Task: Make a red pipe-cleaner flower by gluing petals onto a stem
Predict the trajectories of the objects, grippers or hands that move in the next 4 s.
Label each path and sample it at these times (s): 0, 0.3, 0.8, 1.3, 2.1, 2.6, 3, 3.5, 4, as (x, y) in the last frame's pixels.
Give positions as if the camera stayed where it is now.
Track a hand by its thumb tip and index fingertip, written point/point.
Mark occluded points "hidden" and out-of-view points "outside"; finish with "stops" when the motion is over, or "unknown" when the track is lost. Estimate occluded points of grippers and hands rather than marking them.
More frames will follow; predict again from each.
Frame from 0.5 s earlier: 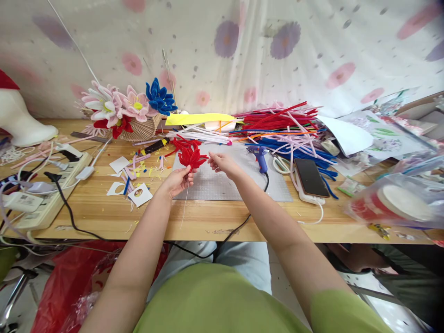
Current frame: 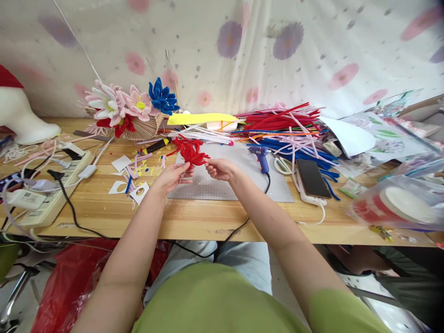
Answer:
red pipe-cleaner flower on wire stem: (195, 157) (194, 156) (193, 153) (190, 152) (188, 153) (194, 146) (219, 144) (214, 148) (215, 148)
left hand: (193, 163)/(193, 167) (197, 165)/(193, 169) (195, 162)/(195, 164) (192, 161)/(193, 163) (190, 161)/(189, 162) (189, 160)/(190, 160) (180, 157)/(179, 167) (180, 155)/(181, 163) (185, 157)/(183, 158)
right hand: (203, 160)/(207, 164) (202, 150)/(208, 158) (210, 148)/(214, 162) (222, 155)/(225, 165) (192, 177)/(194, 178) (198, 168)/(204, 171) (221, 165)/(224, 169) (220, 169)/(222, 171) (222, 164)/(226, 170)

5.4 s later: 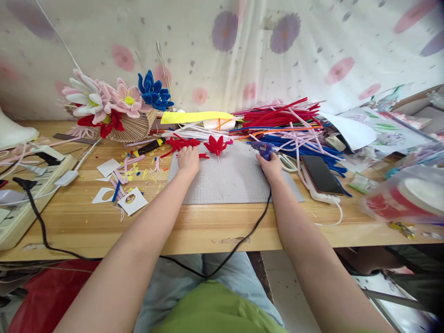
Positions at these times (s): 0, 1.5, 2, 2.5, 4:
red pipe-cleaner petal: (201, 156) (198, 170) (197, 171) (195, 169) (205, 172)
blue hot glue gun: (263, 149) (232, 162) (233, 160) (263, 152) (259, 156)
left hand: (199, 158)/(201, 154) (203, 168)/(199, 167) (199, 167)/(200, 165) (198, 167)/(198, 162) (204, 167)/(200, 170)
right hand: (257, 155)/(260, 156) (226, 167)/(231, 176) (228, 165)/(232, 172) (253, 155)/(259, 158) (210, 171)/(209, 175)

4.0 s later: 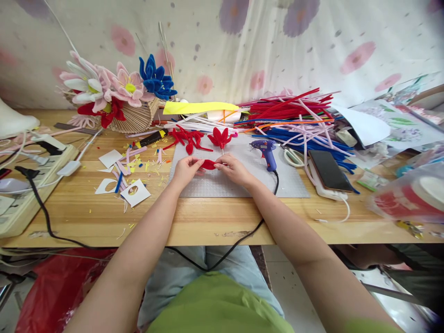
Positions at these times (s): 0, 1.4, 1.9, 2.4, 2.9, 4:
red pipe-cleaner petal: (208, 165) (203, 164) (199, 162) stops
blue hot glue gun: (266, 149) (263, 146) (234, 156) stops
right hand: (213, 164)/(213, 169) (254, 152)/(261, 155) (229, 162)/(234, 167) (224, 164)/(227, 163) (224, 164)/(229, 164) (226, 164)/(231, 165)

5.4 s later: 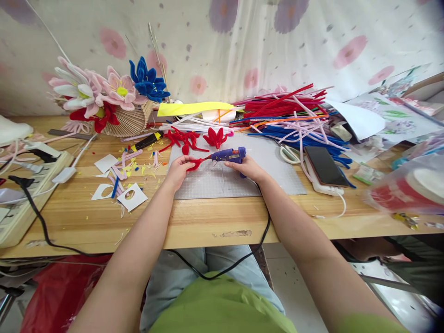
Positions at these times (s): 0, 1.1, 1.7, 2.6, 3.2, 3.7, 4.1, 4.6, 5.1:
red pipe-cleaner petal: (194, 164) (195, 165) (196, 164) (195, 164) (193, 163) (189, 162) (188, 162) (172, 159) (176, 160)
blue hot glue gun: (229, 155) (230, 156) (229, 157) (228, 157) (241, 149) (261, 145) (259, 147) (259, 147) (240, 159)
left hand: (196, 164)/(194, 160) (196, 164)/(194, 160) (197, 164)/(194, 160) (197, 164)/(195, 160) (194, 163)/(192, 158) (189, 161)/(187, 156) (189, 162)/(187, 157) (175, 157)/(174, 152) (177, 158)/(176, 153)
right hand: (222, 163)/(225, 161) (223, 164)/(226, 161) (223, 165)/(223, 161) (222, 166)/(223, 163) (234, 157)/(238, 159) (254, 151)/(259, 153) (261, 137)/(265, 134) (233, 148)/(236, 145) (243, 168)/(245, 160)

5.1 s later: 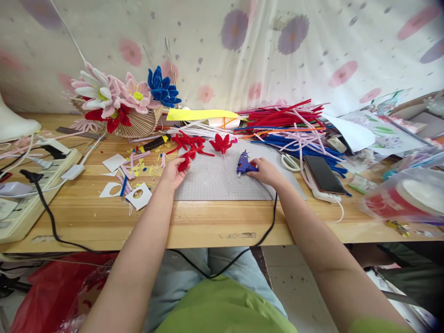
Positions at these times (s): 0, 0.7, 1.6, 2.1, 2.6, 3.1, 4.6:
red pipe-cleaner flower on wire stem: (222, 143) (222, 143) (224, 131) (225, 122) (221, 156) (235, 157) (201, 153)
red pipe-cleaner petal: (185, 162) (188, 165) (186, 165) (200, 175) (199, 178) (201, 176) (201, 171)
blue hot glue gun: (245, 165) (262, 148) (263, 152) (263, 152) (263, 152) hidden hidden
left hand: (186, 161)/(185, 155) (188, 163)/(188, 159) (187, 162)/(188, 158) (202, 173)/(203, 169) (202, 175)/(200, 171) (205, 173)/(202, 169) (195, 166)/(200, 166)
right hand: (247, 174)/(249, 166) (259, 154)/(261, 152) unknown

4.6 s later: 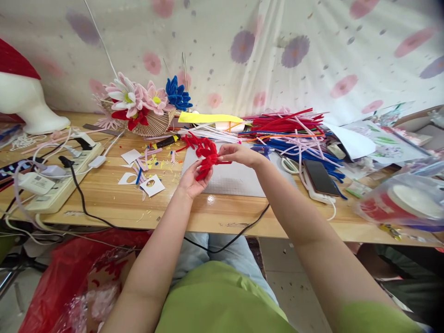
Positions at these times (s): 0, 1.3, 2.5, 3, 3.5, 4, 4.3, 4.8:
red pipe-cleaner flower on wire stem: (207, 151) (205, 146) (216, 169) (218, 171) (217, 173) (217, 177) (217, 174) (218, 173)
left hand: (202, 161)/(206, 161) (206, 167)/(202, 158) (200, 155)/(199, 158) (213, 166)/(213, 167) (215, 169)/(214, 170) (217, 174)/(212, 168) (216, 171)/(215, 164) (218, 168)/(217, 160)
right hand: (217, 161)/(220, 158) (214, 153)/(212, 153) (215, 162)/(218, 163) (218, 164)/(217, 164) (216, 165)/(215, 166) (216, 168)/(221, 159) (217, 165)/(224, 157) (218, 163)/(226, 158)

